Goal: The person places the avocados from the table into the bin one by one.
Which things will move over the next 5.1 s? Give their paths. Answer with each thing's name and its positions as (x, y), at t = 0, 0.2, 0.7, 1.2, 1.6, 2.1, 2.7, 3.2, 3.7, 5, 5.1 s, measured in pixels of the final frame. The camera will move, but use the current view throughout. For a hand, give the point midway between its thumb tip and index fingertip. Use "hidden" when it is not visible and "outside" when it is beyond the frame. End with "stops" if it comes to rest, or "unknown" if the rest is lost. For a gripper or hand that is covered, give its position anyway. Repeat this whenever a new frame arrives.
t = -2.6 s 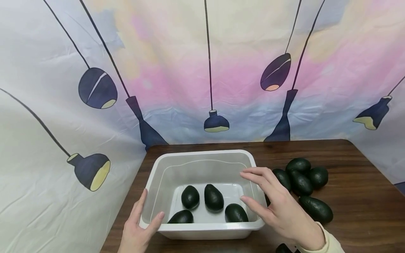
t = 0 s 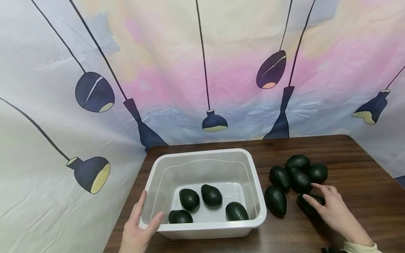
dark green avocado: (312, 205) (312, 205) (312, 204) (312, 203) (314, 201) (315, 193) (310, 181) (300, 173) (273, 176) (239, 195) (239, 196)
right hand: (305, 190) (304, 192) (304, 195) (304, 197) (306, 195) (307, 187) (300, 174) (287, 169) (261, 173) (226, 196) (225, 196)

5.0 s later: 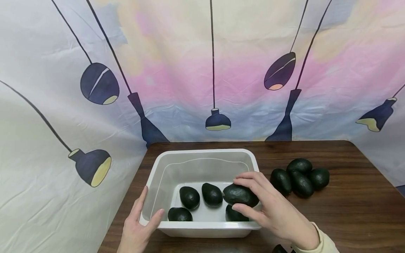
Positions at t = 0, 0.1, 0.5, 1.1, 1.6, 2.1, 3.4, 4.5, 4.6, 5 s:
dark green avocado: (241, 196) (241, 197) (239, 207) stops
dark green avocado: (277, 204) (277, 204) (277, 204) (277, 204) (277, 204) (277, 204) (276, 200) (282, 187) (283, 184) (287, 178)
right hand: (230, 197) (229, 197) (233, 193) (267, 172) (291, 164) (277, 177) (265, 195) (272, 183) (273, 180) (276, 173)

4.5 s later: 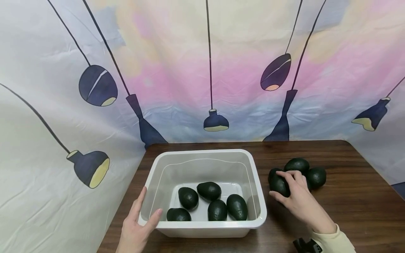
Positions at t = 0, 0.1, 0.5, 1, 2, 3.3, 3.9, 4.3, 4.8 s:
dark green avocado: (279, 186) (280, 183) (284, 177) (281, 169) (259, 176) (227, 214) stops
right hand: (270, 182) (271, 180) (273, 172) (269, 167) (246, 175) (244, 178) (292, 154) (308, 153) (295, 165)

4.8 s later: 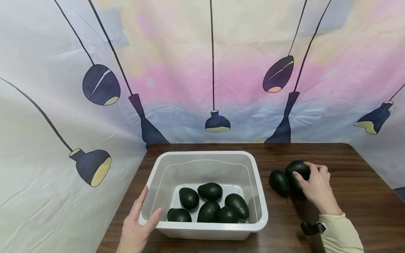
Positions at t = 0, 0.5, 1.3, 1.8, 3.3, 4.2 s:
dark green avocado: (299, 186) (299, 186) (298, 183) (298, 182) (293, 163) (267, 166)
right hand: (297, 168) (293, 173) (292, 180) (292, 180) (288, 160) (261, 164)

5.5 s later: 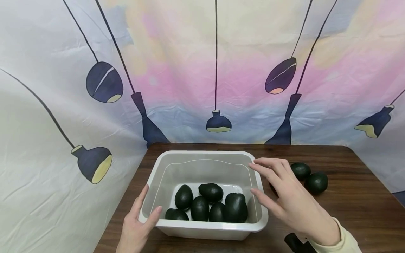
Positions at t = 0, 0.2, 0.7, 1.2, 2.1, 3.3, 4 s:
dark green avocado: (316, 183) (316, 183) (316, 183) (316, 183) (314, 183) (315, 162) (286, 161)
right hand: (246, 178) (261, 171) (318, 148) (323, 163) (309, 174) (309, 154) (277, 157)

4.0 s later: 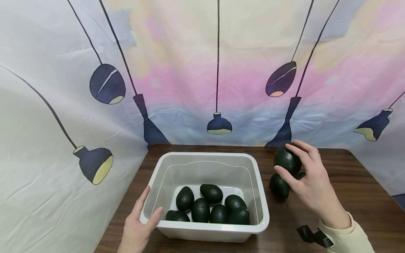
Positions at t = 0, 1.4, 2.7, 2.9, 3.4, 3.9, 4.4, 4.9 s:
dark green avocado: (288, 161) (230, 216) stops
dark green avocado: (279, 186) (279, 186) (279, 186) (279, 186) (279, 185) (279, 184) (281, 177) (283, 166)
right hand: (277, 159) (249, 181) (285, 164) (278, 168) (271, 178) (272, 180) (274, 173) (273, 162)

